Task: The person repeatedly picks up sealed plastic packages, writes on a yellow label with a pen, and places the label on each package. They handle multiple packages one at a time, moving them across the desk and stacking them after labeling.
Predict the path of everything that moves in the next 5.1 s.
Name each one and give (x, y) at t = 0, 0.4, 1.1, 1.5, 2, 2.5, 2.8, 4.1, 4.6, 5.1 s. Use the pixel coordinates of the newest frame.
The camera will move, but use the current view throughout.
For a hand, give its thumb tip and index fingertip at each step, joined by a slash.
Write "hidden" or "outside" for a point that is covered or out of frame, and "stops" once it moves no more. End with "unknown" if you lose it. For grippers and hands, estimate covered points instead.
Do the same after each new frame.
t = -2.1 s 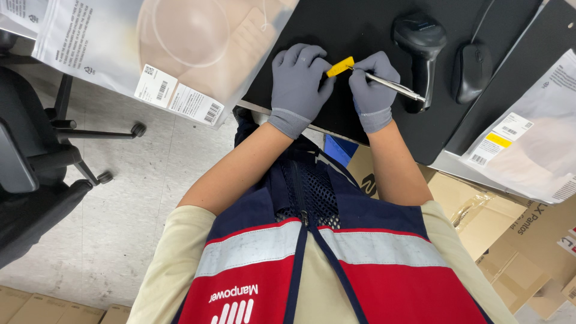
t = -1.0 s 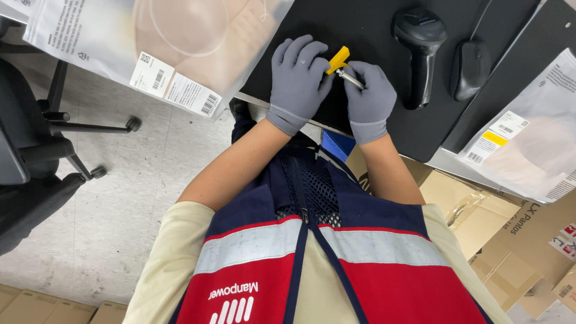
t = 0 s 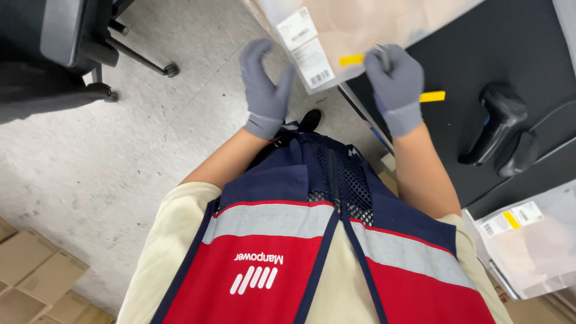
silver pen: (384, 58) (354, 37) (434, 55) (451, 46) (545, 0) outside outside outside outside (525, 96)
plastic package with beige bra: (360, 22) (385, 16) (386, 27) (386, 6) outside outside outside outside hidden hidden
yellow label: (352, 60) (293, 54) (329, 60) (327, 96) (375, 56) (353, 51) (341, 19) outside outside outside
left hand: (298, 68)/(284, 47) (295, 44)/(311, 55) (335, 63)/(325, 70) (338, 91)/(320, 94) outside outside outside unknown
right hand: (372, 57)/(372, 58) (343, 41)/(349, 47) (420, 51)/(417, 61) (416, 48)/(429, 27) outside outside outside outside outside (501, 98)/(516, 104)

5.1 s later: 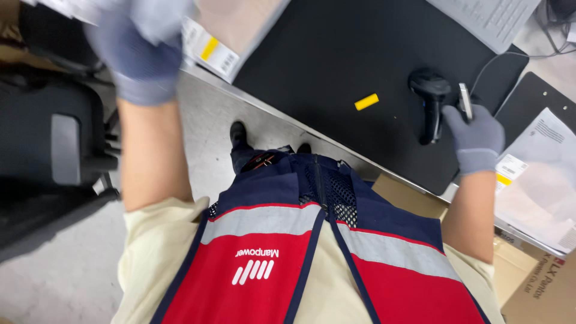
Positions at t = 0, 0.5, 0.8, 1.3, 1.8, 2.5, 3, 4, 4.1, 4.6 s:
silver pen: (466, 103) (416, 60) (283, 75) (482, 115) (478, 144) (401, 138) (404, 141) (396, 146) stops
black barcode scanner: (430, 99) (366, 97) (255, 118) (450, 130) (438, 134) stops
yellow sticky label pad: (366, 102) (366, 102) (366, 102) (366, 102) (370, 128) (381, 129) (382, 127) (370, 122) stops
plastic package with light blue top: (157, 18) (292, 60) (305, 52) (259, 92) stops
left hand: (158, 18)/outside (245, 107)/(244, 103) (262, 110)/(261, 103) (359, 144)/(361, 110) (366, 128)/(365, 120) (363, 131)/(364, 119) (363, 129)/(365, 113) (358, 133)/(358, 124) stops
right hand: (447, 109)/(463, 110) (402, 71)/(376, 68) (274, 91)/(276, 105) (465, 111)/(454, 118) (450, 129)/(445, 123) (387, 125)/(386, 120) (389, 122)/(387, 120) (372, 133)/(372, 133) stops

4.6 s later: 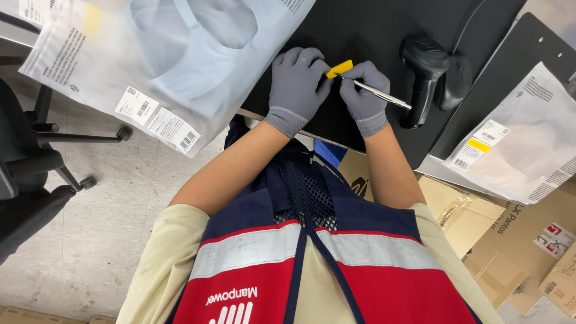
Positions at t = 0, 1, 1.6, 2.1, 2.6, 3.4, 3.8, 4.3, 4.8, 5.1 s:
silver pen: (376, 92) (381, 91) (383, 90) (404, 86) (343, 80) (336, 86) (384, 44) (248, 60) (256, 73) (348, 45)
yellow sticky label pad: (339, 69) (341, 70) (340, 70) (337, 69) (331, 70) (327, 73) (256, 162) stops
plastic package with light blue top: (171, 50) (171, 50) (171, 50) (171, 50) (171, 50) (171, 50) (171, 50) (270, 33) (272, 45) (276, 43)
yellow label: (339, 69) (339, 70) (338, 70) (336, 66) (337, 61) (334, 61) (350, 48) (232, 83) (249, 85) (250, 81)
left hand: (327, 82)/(324, 70) (328, 81)/(324, 71) (328, 80)/(324, 70) (326, 80)/(322, 70) (325, 80)/(321, 66) (322, 78)/(318, 62) (267, 109)/(248, 90) (201, 91)/(224, 88) (238, 89)/(247, 92) (243, 90)/(247, 88)
right hand: (346, 78)/(347, 79) (351, 73)/(352, 74) (357, 70)/(358, 72) (388, 60)/(377, 62) (337, 79)/(352, 46) (330, 73)/(335, 68) (352, 43)/(353, 44) (242, 76)/(251, 82) (250, 83)/(265, 89) (331, 48)/(336, 54)

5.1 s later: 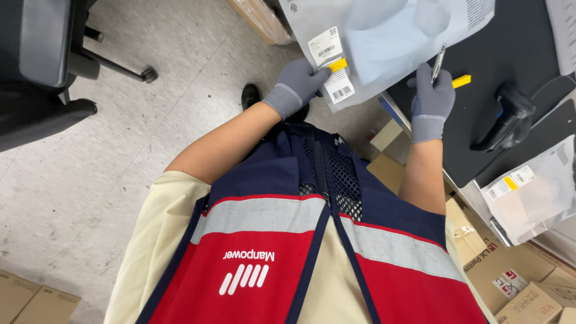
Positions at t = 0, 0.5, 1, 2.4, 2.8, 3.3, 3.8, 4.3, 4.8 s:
silver pen: (437, 65) (481, 39) outside (538, 41) (489, 96) outside (473, 52) (441, 85) (476, 102)
black barcode scanner: (506, 117) (506, 117) (506, 117) hidden (475, 94) outside (463, 53) (442, 85) (465, 77)
plastic package with light blue top: (392, 36) (415, 16) outside hidden hidden hidden outside stops
yellow label: (336, 66) (328, 37) (321, 9) hidden hidden hidden hidden hidden hidden
left hand: (330, 70)/(328, 72) (353, 97)/(368, 84) outside outside outside outside outside outside outside
right hand: (423, 62)/(420, 70) (445, 32)/(442, 18) outside (509, 49)/(499, 50) (466, 96)/(467, 99) outside/(328, 3) (451, 52)/(442, 65) (433, 77)/(420, 90) (477, 94)/(465, 93)

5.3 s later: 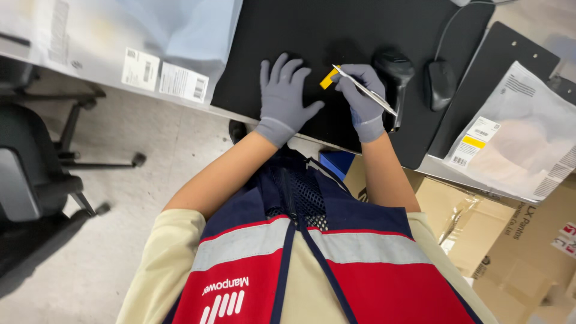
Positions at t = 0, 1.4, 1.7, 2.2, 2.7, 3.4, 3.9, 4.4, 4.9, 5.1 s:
silver pen: (364, 90) (365, 99) (368, 97) (371, 97) (374, 95) (388, 97) (334, 97) (333, 97) (336, 98) (330, 102)
left hand: (319, 101)/(307, 66) (320, 90)/(315, 84) (320, 90)/(316, 83) unknown
right hand: (346, 77)/(343, 71) (337, 89)/(334, 90) (339, 87)/(337, 87) (342, 85)/(340, 86) (345, 84)/(343, 84) (360, 80)/(353, 79) (328, 91)/(342, 67) (329, 91)/(343, 66) (333, 88)/(339, 81) (328, 92)/(334, 89)

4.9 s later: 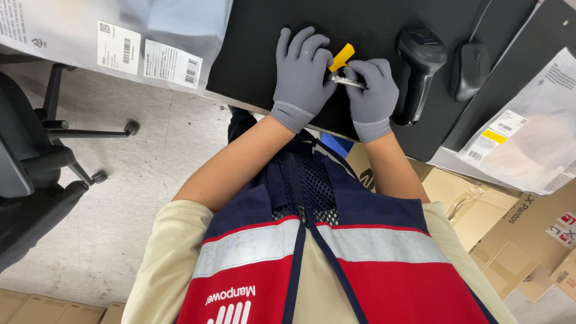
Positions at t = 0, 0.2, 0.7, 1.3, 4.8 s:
silver pen: (347, 82) (341, 87) (352, 23) (206, 10) (500, 81)
yellow sticky label pad: (341, 58) (340, 56) (301, 93) stops
plastic package with light blue bra: (114, 25) (114, 25) (114, 25) outside outside
yellow label: (342, 56) (342, 54) (325, 29) (228, 25) outside
left hand: (332, 72)/(326, 62) (331, 70)/(325, 61) (249, 91)/(229, 78) (205, 62)/(207, 46) unknown
right hand: (345, 70)/(352, 62) (339, 75)/(346, 72) (319, 39)/(319, 35) (203, 29)/(215, 26) (481, 85)/(475, 83)

